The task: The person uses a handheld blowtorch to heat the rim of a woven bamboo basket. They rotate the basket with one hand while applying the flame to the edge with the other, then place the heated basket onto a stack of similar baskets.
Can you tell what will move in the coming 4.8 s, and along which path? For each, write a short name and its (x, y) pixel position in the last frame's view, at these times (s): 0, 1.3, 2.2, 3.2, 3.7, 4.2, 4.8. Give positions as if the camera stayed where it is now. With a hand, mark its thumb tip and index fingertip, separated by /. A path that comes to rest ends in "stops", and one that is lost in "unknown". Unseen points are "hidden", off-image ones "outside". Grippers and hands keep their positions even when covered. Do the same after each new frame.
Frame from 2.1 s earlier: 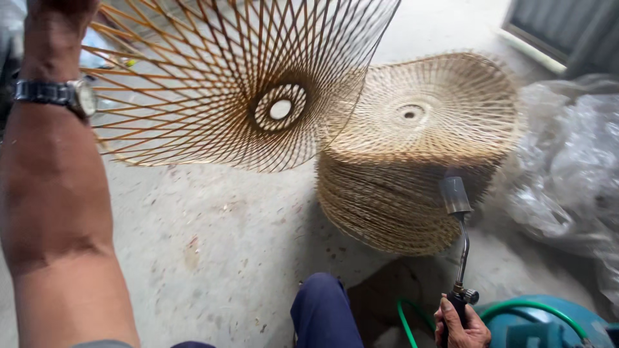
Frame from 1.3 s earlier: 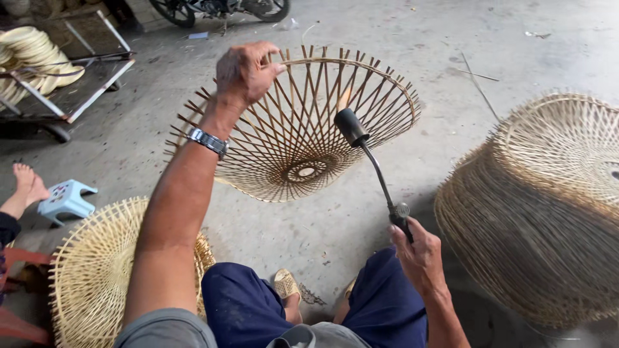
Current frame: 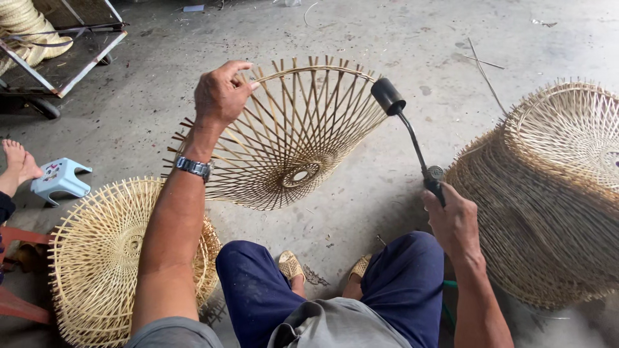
woven bamboo basket: (280, 140) (264, 119) (252, 106) (240, 100) (243, 95) (246, 91) (246, 86)
handheld gas blowtorch: (414, 140) (419, 126) (432, 116) (424, 143) (422, 141) (440, 149) (430, 145)
left hand: (257, 85)/(249, 67) (160, 75)/(150, 60) (131, 64)/(119, 46) (111, 63)/(106, 55) unknown
right hand: (422, 196)/(425, 193) (438, 189)/(437, 196) (445, 173)/(446, 182) (437, 184)/(440, 202) (435, 188)/(434, 204) (454, 190)/(454, 211) (451, 193)/(452, 211)

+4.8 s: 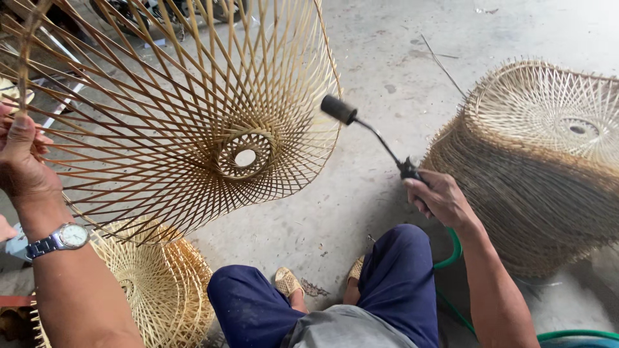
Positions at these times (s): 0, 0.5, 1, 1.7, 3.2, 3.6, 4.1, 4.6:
woven bamboo basket: (198, 116) (200, 119) (190, 123) (195, 122) (194, 124) (197, 124) (206, 119) (213, 119)
handheld gas blowtorch: (379, 138) (367, 105) (376, 141) (376, 152) (365, 168) (340, 190) (337, 187) (337, 180)
left hand: (25, 121)/(22, 119) (34, 119)/(21, 113) (10, 120)/outside (1, 120)/(17, 131) outside outside outside (19, 80)/(8, 71)
right hand: (407, 177)/(412, 194) (394, 157)/(397, 167) (396, 180)/(403, 196) (399, 187)/(404, 201) (381, 201)/(388, 216) (366, 214)/(375, 225) (364, 214)/(375, 226) (369, 214)/(371, 219)

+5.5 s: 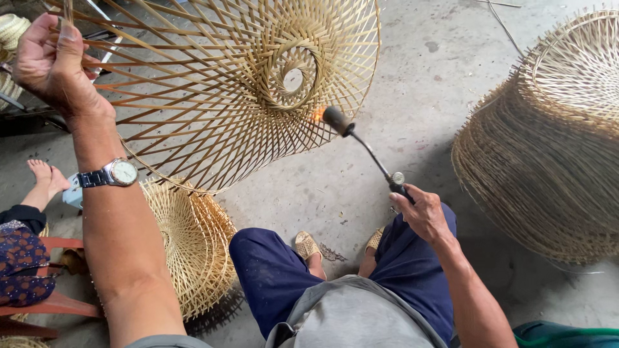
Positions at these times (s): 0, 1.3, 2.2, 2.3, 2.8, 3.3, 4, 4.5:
woven bamboo basket: (251, 77) (263, 87) (301, 90) (305, 92) (299, 102) (297, 98) (299, 96) (296, 131)
handheld gas blowtorch: (370, 152) (388, 132) (383, 104) (373, 101) (397, 96) (380, 80) (340, 142) (338, 167)
left hand: (73, 30)/(59, 22) (113, 56)/(102, 48) (203, 68)/(191, 61) (210, 72)/(198, 66) (206, 84)/(195, 77) (213, 88)/(201, 80) (220, 67)/(212, 65) (248, 94)/(245, 90)
right hand: (392, 198)/(396, 196) (407, 177)/(409, 191) (397, 162)/(400, 163) (396, 160)/(400, 156) (413, 150)/(415, 151) (401, 136)/(404, 136) (364, 193)/(369, 188) (365, 207)/(369, 200)

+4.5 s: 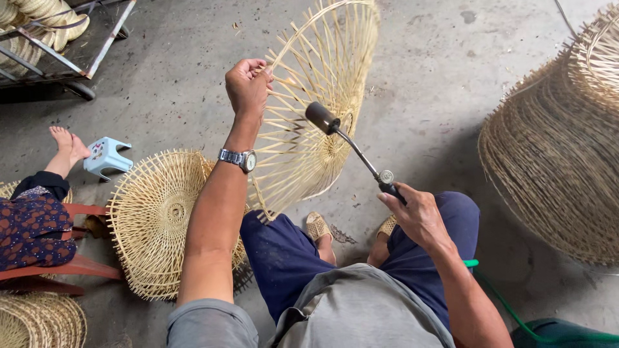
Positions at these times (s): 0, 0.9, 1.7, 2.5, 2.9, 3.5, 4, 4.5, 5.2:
woven bamboo basket: (317, 111) (314, 86) (324, 54) (310, 48) (289, 50) (280, 50) (278, 54) (280, 58) (288, 57)
handheld gas blowtorch: (359, 153) (369, 155) (357, 165) (361, 156) (375, 147) (392, 143) (380, 147) (372, 153) (382, 157)
left hand: (269, 69)/(266, 64) (245, 54)/(239, 48) (229, 15)/(225, 12) outside/(163, 15) outside (101, 3)/(94, 3) (109, 16)/(104, 16) (118, 23)/(112, 23) (133, 21)/(125, 21)
right hand: (384, 197)/(389, 190) (385, 197)/(392, 202) (381, 210)/(386, 201) (383, 192)/(389, 197) (391, 182)/(396, 194) (402, 176)/(407, 193) (397, 181)/(404, 198) (398, 190)/(403, 206) (403, 196)/(409, 211)

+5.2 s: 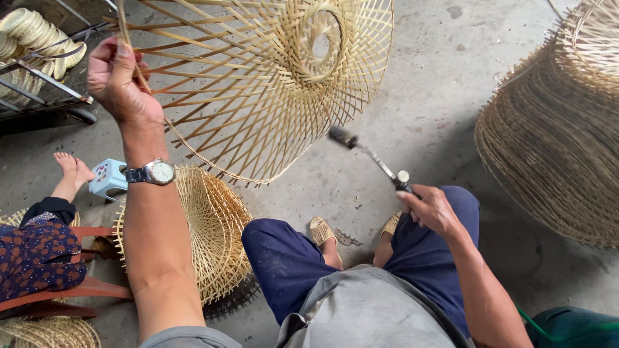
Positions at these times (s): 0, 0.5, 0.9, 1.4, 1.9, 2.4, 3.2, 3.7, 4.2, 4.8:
woven bamboo basket: (276, 68) (258, 75) (262, 80) (269, 86) (279, 90) (298, 95) (319, 156) (350, 177) (345, 173) (354, 164)
handheld gas blowtorch: (375, 158) (402, 142) (400, 133) (407, 138) (414, 128) (382, 138) (399, 80) (365, 107) (367, 100) (458, 94)
left hand: (125, 44)/(118, 44) (101, 65)/(95, 64) (114, 72)/(107, 71) (128, 72)/(121, 70) (147, 75)/(139, 71) (199, 75)/(193, 71) (303, 117)/(301, 97) (349, 155)/(348, 153) (377, 150)/(382, 164) (332, 111)/(321, 117)
right hand: (398, 194)/(405, 208) (416, 178)/(420, 195) (420, 173)/(424, 191) (424, 172)/(429, 191) (433, 171)/(438, 189) (416, 181)/(419, 190) (412, 139)/(420, 131) (382, 154)/(397, 149) (384, 152)/(396, 145) (453, 150)/(461, 154)

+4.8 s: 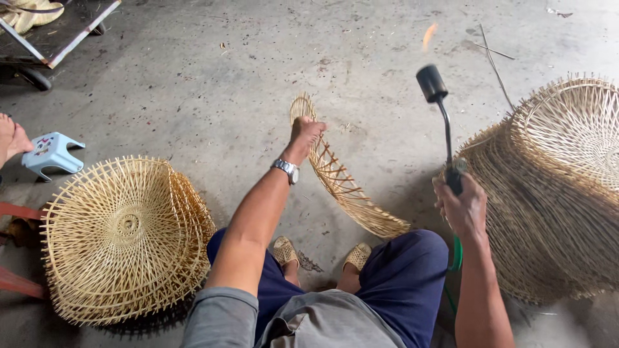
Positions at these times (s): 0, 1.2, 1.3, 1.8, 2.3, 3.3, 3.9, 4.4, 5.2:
woven bamboo basket: (339, 179) (303, 143) (305, 139) (314, 121) (315, 121) (310, 109) (302, 103) (300, 98) (299, 97)
handheld gas blowtorch: (447, 130) (409, 129) (406, 128) (400, 112) (395, 106) (440, 76) (461, 105) (469, 117) (457, 139)
left hand: (325, 124)/(314, 128) (270, 55)/(268, 50) (268, 50)/(265, 47) (258, 22)/(255, 13) (247, 11)/(243, 7) (212, 1)/(212, 1) (183, 3)/(181, 1) outside (155, 1)/(155, 1)
right hand: (436, 181)/(442, 186) (406, 185)/(409, 186) (411, 188)/(413, 189) (402, 174)/(405, 173) (403, 168)/(406, 164) (444, 137)/(443, 143) (458, 157)/(455, 171) (467, 167)/(465, 180) (458, 184)/(458, 199)

